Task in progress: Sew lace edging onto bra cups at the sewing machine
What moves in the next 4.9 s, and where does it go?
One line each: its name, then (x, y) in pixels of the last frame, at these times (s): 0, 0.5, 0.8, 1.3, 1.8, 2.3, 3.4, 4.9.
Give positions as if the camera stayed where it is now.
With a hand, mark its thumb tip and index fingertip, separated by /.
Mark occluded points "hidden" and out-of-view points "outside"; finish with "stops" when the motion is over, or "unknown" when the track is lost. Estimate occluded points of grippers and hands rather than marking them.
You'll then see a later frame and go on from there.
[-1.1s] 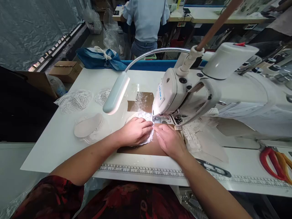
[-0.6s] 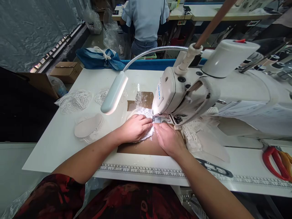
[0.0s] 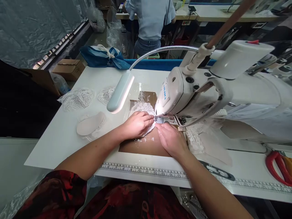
white lace-covered bra cup: (143, 119) (143, 117) (143, 117) (143, 118) (144, 117) (143, 115) (142, 115) (142, 112)
left hand: (152, 126)/(155, 121) (151, 134)/(155, 129) (150, 132)/(155, 128) (152, 131)/(155, 125) (150, 130)/(153, 124) (152, 131)/(154, 129) (113, 100)/(115, 96) (150, 128)/(154, 123)

